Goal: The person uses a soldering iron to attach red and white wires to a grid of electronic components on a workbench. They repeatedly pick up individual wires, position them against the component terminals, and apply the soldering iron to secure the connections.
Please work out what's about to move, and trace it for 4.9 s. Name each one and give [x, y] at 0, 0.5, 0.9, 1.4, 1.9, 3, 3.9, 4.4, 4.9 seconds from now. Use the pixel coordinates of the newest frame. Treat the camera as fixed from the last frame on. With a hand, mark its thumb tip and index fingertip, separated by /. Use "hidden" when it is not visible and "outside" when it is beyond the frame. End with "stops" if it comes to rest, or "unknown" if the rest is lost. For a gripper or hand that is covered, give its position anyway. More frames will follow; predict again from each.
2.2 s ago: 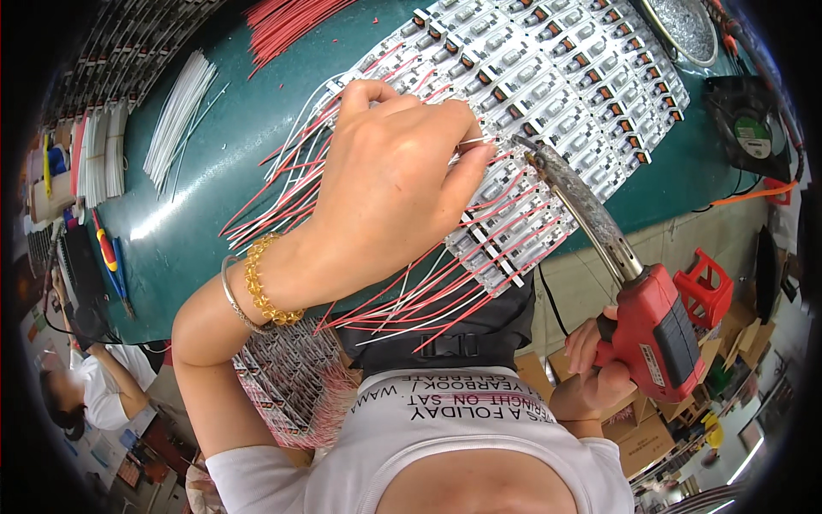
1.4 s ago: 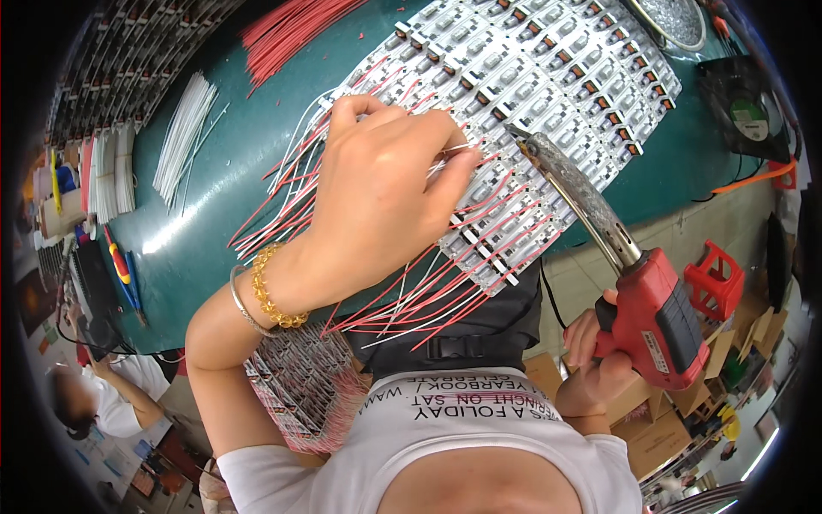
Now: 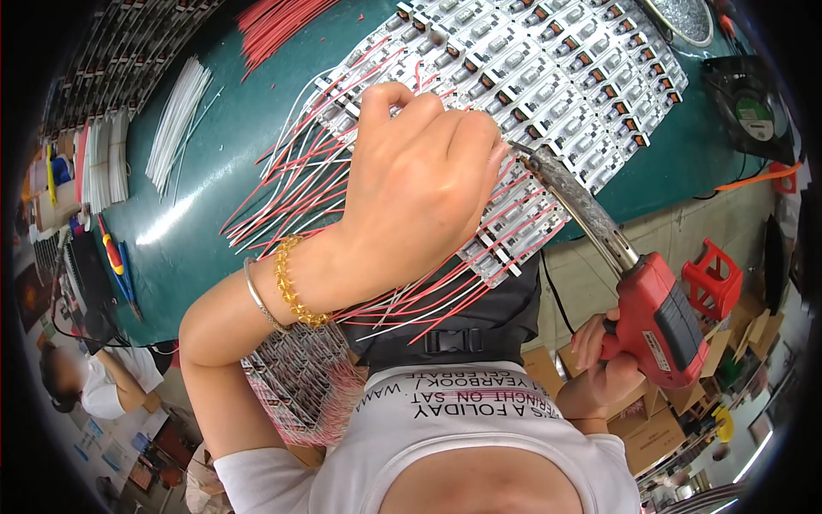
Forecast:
red soldering gun: [646, 285] [656, 291] [638, 277] [650, 287] [662, 291] [649, 308] [683, 259] [679, 268] [685, 294]
small bunch of white wires: hidden hidden hidden hidden hidden hidden hidden [200, 112] [297, 141]
left hand: [484, 151]/[482, 149] [487, 150]/[483, 147] [487, 143]/[480, 145] [488, 148]/[480, 146] [332, 120]/[355, 77] [496, 170]/[481, 178] [199, 130]/[190, 105] [199, 118]/[198, 105] [317, 150]/[306, 157]
right hand: [635, 379]/[615, 289] [632, 379]/[616, 283] [616, 371]/[613, 282] [625, 379]/[614, 283] [636, 378]/[623, 281] [620, 388]/[610, 308] [665, 340]/[643, 258] [657, 343]/[640, 266] [656, 369]/[643, 289]

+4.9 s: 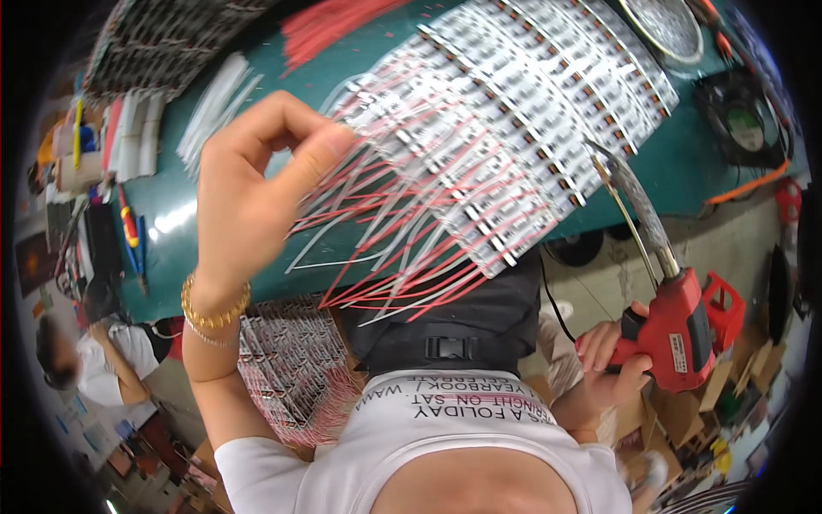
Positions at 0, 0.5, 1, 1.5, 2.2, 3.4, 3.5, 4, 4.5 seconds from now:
red soldering gun: [676, 296] [643, 323] [647, 323] [651, 327] [645, 329] [651, 350] [650, 349] [641, 344] [668, 336]
small bunch of white wires: [327, 128] [463, 221] [463, 222] [464, 224] [470, 233] [534, 210] [535, 210] [538, 212] hidden
left hand: [343, 137]/[332, 144] [474, 204]/[469, 210] [475, 206]/[470, 212] [476, 205]/[471, 212] [486, 219]/[480, 223] [517, 223]/[515, 230] [518, 222]/[515, 229] [519, 218]/[518, 225] [517, 197]/[517, 197]
right hand: [648, 369]/[635, 294] [622, 400]/[603, 321] [624, 400]/[608, 327] [624, 397]/[613, 320] [623, 407]/[610, 325] [627, 415]/[623, 334] [627, 415]/[620, 334] [617, 411]/[608, 344] [637, 414]/[628, 322]

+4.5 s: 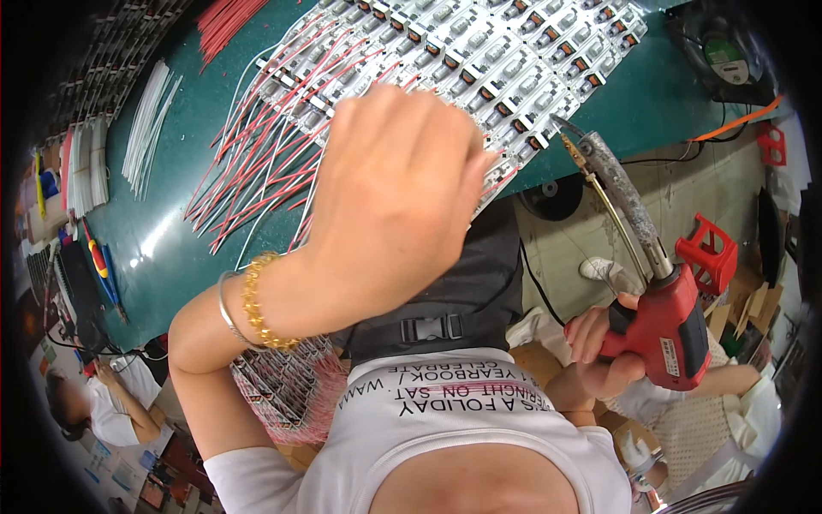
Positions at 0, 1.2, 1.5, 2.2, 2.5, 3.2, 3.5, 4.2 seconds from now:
red soldering gun: [668, 294] [547, 41] [548, 53] [636, 96] [646, 114] [640, 133] [602, 103] [579, 96]
grid panel of circuit boards: [465, 62] [423, 125] stops
small bunch of white wires: hidden hidden hidden hidden hidden [161, 52] [282, 39] [292, 78]
left hand: [468, 148]/[465, 147] [312, 44]/[294, 48] [310, 44]/[291, 48] [212, 79]/[203, 53] [158, 118]/[155, 95] [164, 66]/[164, 70] [287, 43]/[277, 56] [316, 55]/[298, 66]
right hand: [640, 386]/[621, 280] [590, 149]/[549, 112] [574, 167]/[550, 128] [649, 232]/[591, 132] [647, 246]/[592, 143] [634, 254]/[588, 156] [618, 248]/[578, 148] [582, 217]/[563, 158]

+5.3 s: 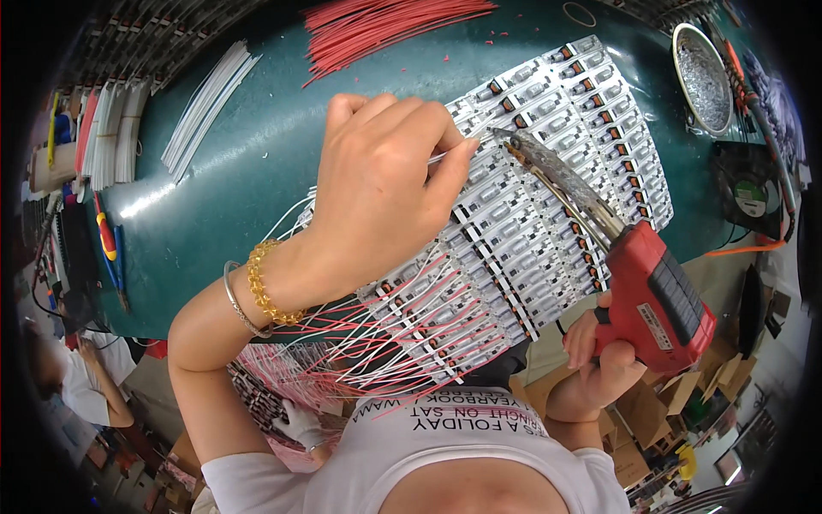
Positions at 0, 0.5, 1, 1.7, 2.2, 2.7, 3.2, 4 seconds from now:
red soldering gun: [637, 256] [646, 264] [643, 277] [648, 287] [655, 305] [636, 304] [688, 284] [667, 328]
small bunch of white wires: [439, 157] [440, 155] [448, 166] [447, 165] [451, 181] [468, 185] [463, 190] [455, 198]
left hand: [461, 147]/[444, 155] [463, 147]/[442, 155] [469, 158]/[455, 161] [468, 156]/[456, 155] [476, 176]/[463, 180] [484, 179]/[471, 183] [506, 179]/[499, 165] [492, 184]/[481, 189]
right hand: [630, 355]/[605, 286] [630, 362]/[615, 278] [628, 369]/[608, 299] [624, 379]/[611, 292] [632, 388]/[615, 304] [612, 386]/[601, 315] [674, 337]/[648, 273] [635, 402]/[624, 317]

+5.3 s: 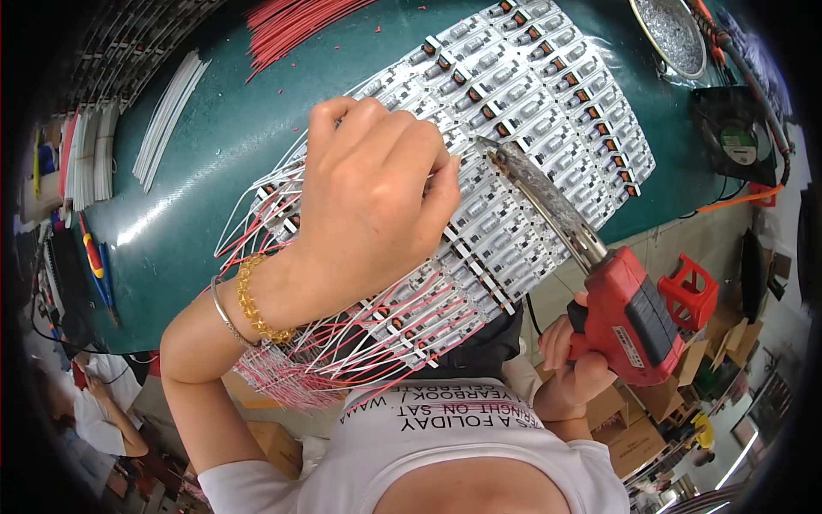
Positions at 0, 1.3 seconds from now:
red soldering gun: [618, 280] [644, 314]
left hand: [438, 165]/[425, 174] [456, 168]/[458, 175]
right hand: [597, 369]/[581, 285] [609, 400]/[594, 308]

